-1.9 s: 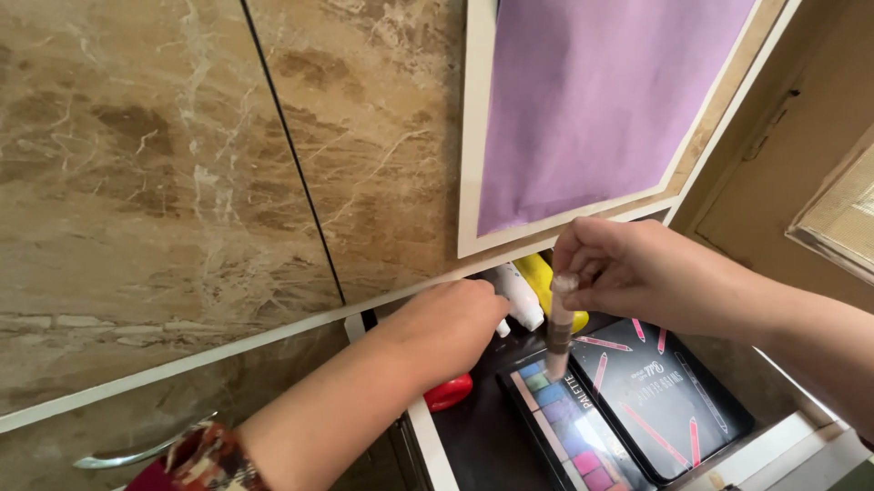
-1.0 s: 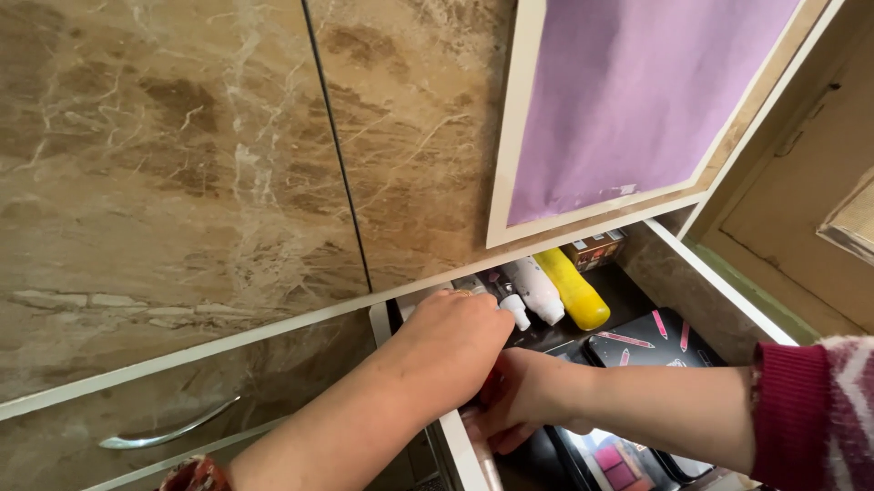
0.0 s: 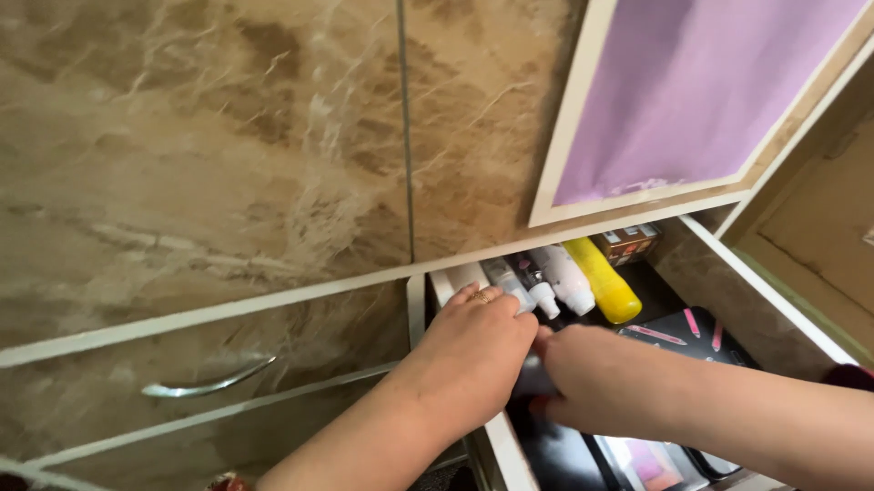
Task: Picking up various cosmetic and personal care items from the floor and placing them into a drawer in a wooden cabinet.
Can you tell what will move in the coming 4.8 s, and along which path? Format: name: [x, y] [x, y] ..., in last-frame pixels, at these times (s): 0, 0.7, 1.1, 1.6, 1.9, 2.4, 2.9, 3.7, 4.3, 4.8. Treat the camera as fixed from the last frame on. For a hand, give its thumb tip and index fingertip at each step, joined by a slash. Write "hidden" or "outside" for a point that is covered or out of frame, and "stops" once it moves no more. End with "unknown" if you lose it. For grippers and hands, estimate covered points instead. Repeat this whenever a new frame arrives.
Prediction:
cream Carmesi razor box with red circle: hidden outside outside outside outside outside outside outside outside [660, 490]
yellow aloe vera box: hidden hidden hidden hidden hidden outside outside outside outside [487, 467]
left hand: [498, 354]/[533, 346] outside outside outside unknown
right hand: [539, 407]/[548, 362] outside outside outside outside outside outside outside outside [650, 469]/[589, 444]

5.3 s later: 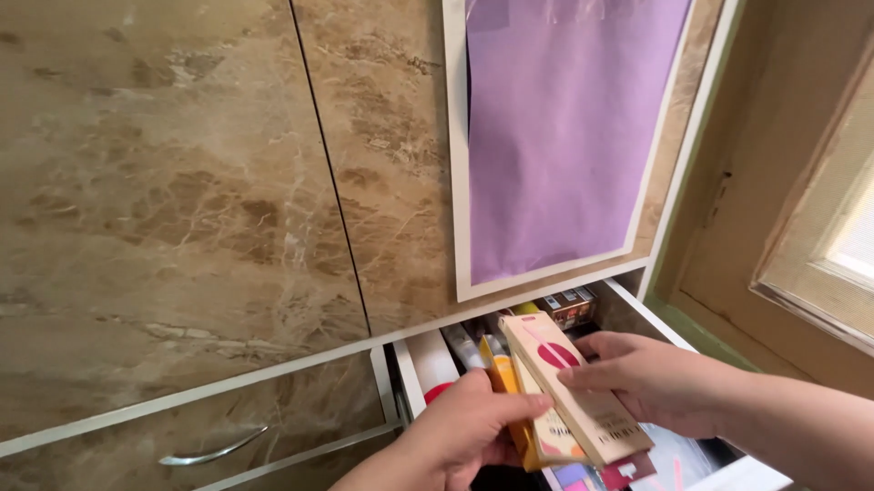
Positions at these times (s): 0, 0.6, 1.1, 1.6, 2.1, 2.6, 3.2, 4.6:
cream Carmesi razor box with red circle: [576, 389] [541, 417] [541, 363] [489, 444] [471, 448] [458, 414] stops
cream Sanfe box: [544, 409] [495, 422] [497, 374] [483, 326] [468, 352] [500, 396] [499, 419] [548, 431]
yellow aloe vera box: [507, 389] [504, 453] [504, 403] [485, 331] [494, 370] [505, 414] [487, 464] [534, 482]
left hand: [547, 397]/[534, 383] [470, 401]/[475, 404] [521, 398]/[500, 331] [491, 401]/[499, 322] [483, 374]/[490, 318] [526, 427]/[493, 371] [458, 390]/[481, 385] [495, 425]/[508, 442]
right hand: [561, 374]/[553, 370] [532, 434]/[556, 421] [558, 361]/[542, 374] [508, 451]/[512, 458] [523, 455]/[528, 460] [524, 404]/[520, 393] [509, 396]/[497, 390] [545, 392]/[535, 393]

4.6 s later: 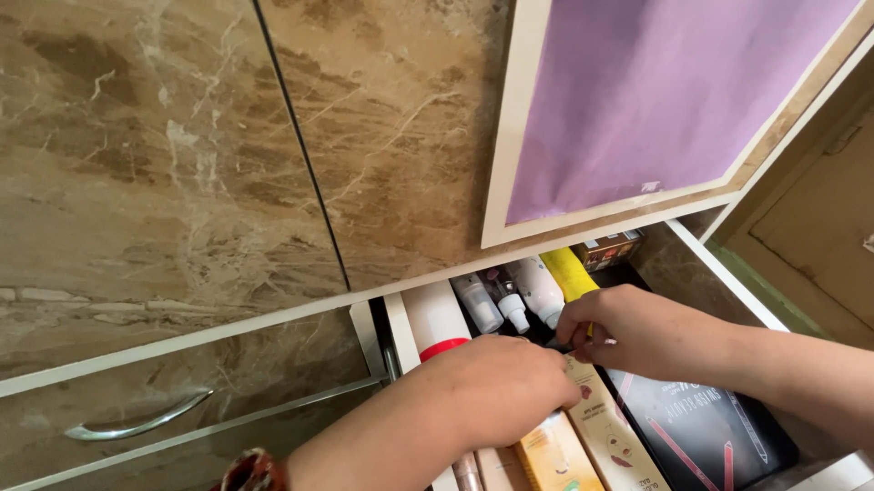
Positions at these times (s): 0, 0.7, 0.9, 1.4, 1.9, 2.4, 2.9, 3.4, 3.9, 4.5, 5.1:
cream Sanfe box: [610, 431] [601, 452] [601, 452] [601, 452] [601, 452] [601, 452] hidden hidden hidden hidden hidden
yellow aloe vera box: [557, 454] [616, 443] [632, 444] [660, 471] [660, 471] [660, 471] [660, 471] [660, 471] [660, 471] hidden hidden
left hand: [523, 398]/[537, 418] [552, 397]/[610, 404] [561, 394]/[603, 401] [463, 380]/[482, 399] [479, 394]/[490, 382] [475, 392]/[491, 367] [477, 381]/[495, 378] [499, 412]/[501, 377] [495, 400]/[495, 322] outside outside
right hand: [581, 351]/[566, 350] [602, 331]/[581, 331] [615, 327]/[585, 339] [531, 368]/[506, 360] [517, 415]/[510, 385] [503, 415]/[490, 383] outside/[499, 362] outside/[504, 340] [520, 458]/[505, 327] outside outside

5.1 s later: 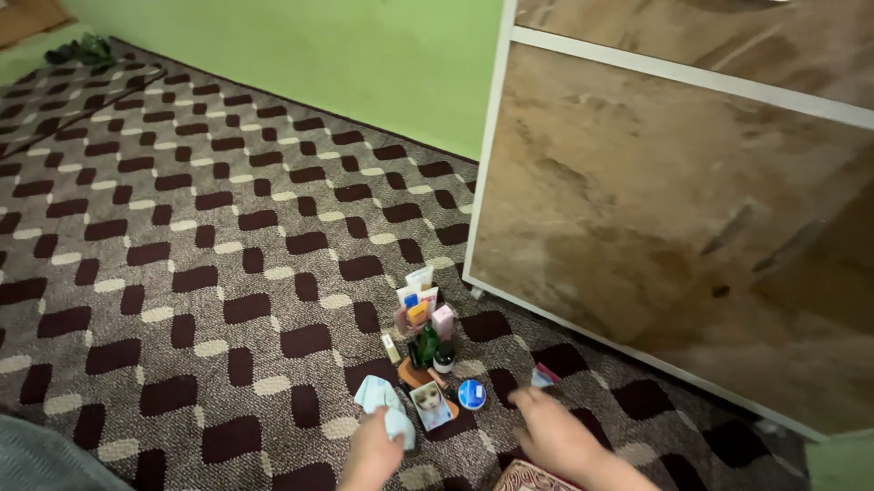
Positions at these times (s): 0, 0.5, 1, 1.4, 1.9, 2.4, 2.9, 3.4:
pink carton: [442, 322] [473, 313] [503, 304] [509, 369] [523, 376] [537, 382] [520, 338] [550, 315]
orange and pink tube: [418, 316] [418, 316] [418, 316] [418, 316] [418, 316] [424, 314] [464, 283] [510, 298]
left hand: [401, 431]/[384, 405] [439, 325]/[446, 302] [481, 325]/[488, 290] [501, 339]/[497, 319] [415, 306]/[416, 295] [416, 313]/[420, 309] [449, 269]/[449, 272] [530, 315]/[528, 304]
right hand: [515, 432]/[509, 398] [514, 420]/[515, 408] [523, 389]/[540, 349] [528, 388]/[523, 407] [519, 413]/[536, 395] [530, 420]/[549, 403] [507, 370]/[527, 362] [556, 329]/[521, 324]

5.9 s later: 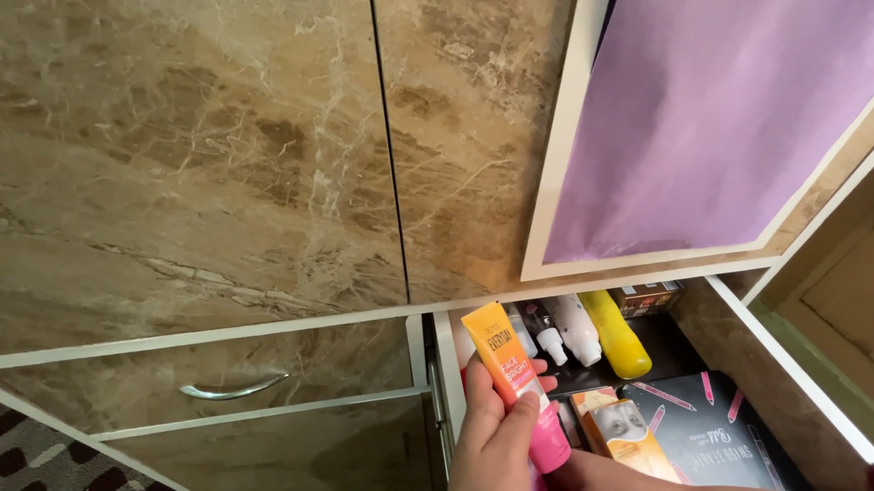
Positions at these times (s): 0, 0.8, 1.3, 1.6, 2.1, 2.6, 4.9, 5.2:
orange and pink tube: [516, 386] [503, 384] [513, 390] [575, 465] outside outside stops
left hand: [528, 397]/[518, 350] [519, 391]/[503, 348] [523, 396]/[515, 358] [568, 456]/[573, 394] [532, 464]/[553, 464] [526, 490]/outside outside outside

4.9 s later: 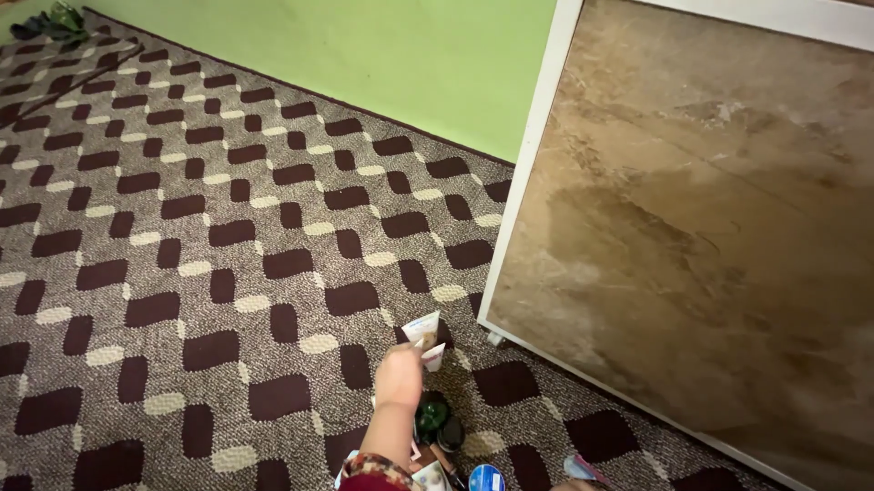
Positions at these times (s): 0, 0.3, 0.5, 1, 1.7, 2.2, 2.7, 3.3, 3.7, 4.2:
white moisturiser tube with blue label: hidden [411, 351] [451, 388] [497, 442] [489, 436] outside hidden hidden hidden hidden
white Napy Soft tube: [433, 357] [429, 353] [471, 412] [527, 459] [528, 449] outside hidden hidden hidden hidden
Mamaearth face wash tube: [423, 331] [423, 331] [423, 331] [422, 334] [444, 362] [585, 465] hidden hidden hidden hidden
left hand: [418, 366]/[416, 365] [409, 362]/[413, 364] [449, 410]/[463, 403] [411, 335]/[403, 303] [419, 333]/[427, 320] outside/[609, 447] unknown

